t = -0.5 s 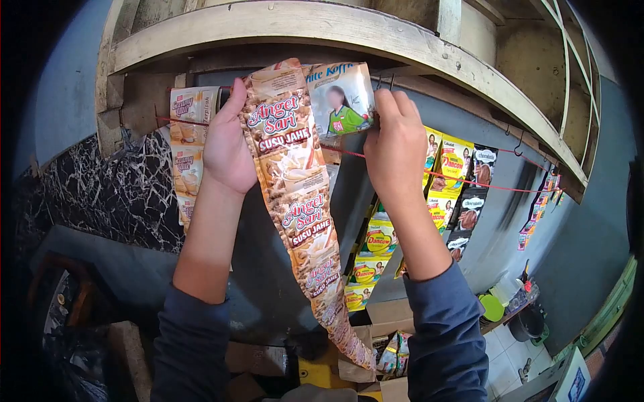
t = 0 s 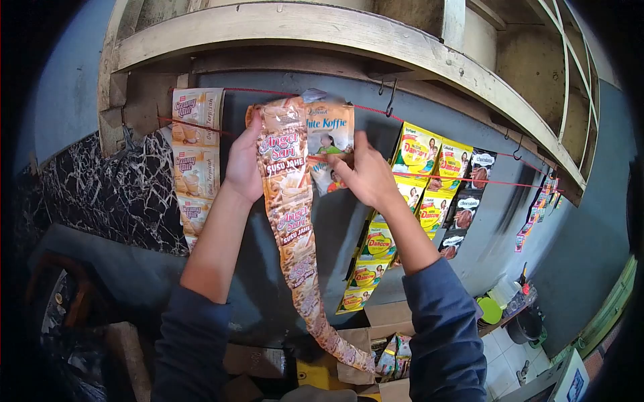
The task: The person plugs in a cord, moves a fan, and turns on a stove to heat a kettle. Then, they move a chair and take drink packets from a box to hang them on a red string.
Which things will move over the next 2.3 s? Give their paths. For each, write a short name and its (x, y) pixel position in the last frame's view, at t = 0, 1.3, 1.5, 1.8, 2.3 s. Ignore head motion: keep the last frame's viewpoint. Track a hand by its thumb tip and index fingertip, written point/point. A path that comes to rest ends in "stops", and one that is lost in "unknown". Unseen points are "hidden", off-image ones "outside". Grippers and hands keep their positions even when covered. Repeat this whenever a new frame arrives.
Anget Sari Susu Jahe packet strip: (294, 229) (264, 254) (263, 262) (266, 263) (240, 264)
White Koffie packet strip: (329, 144) (322, 170) (331, 164) (321, 180) (316, 177)
left hand: (258, 111)/(297, 105) (224, 153)/(265, 146) (221, 158)/(264, 153) (223, 160)/(267, 155) (191, 163)/(231, 155)
right hand: (339, 159)/(358, 138) (318, 92)/(341, 108) (337, 93)/(346, 91) (342, 107)/(348, 98) (319, 135)/(320, 115)

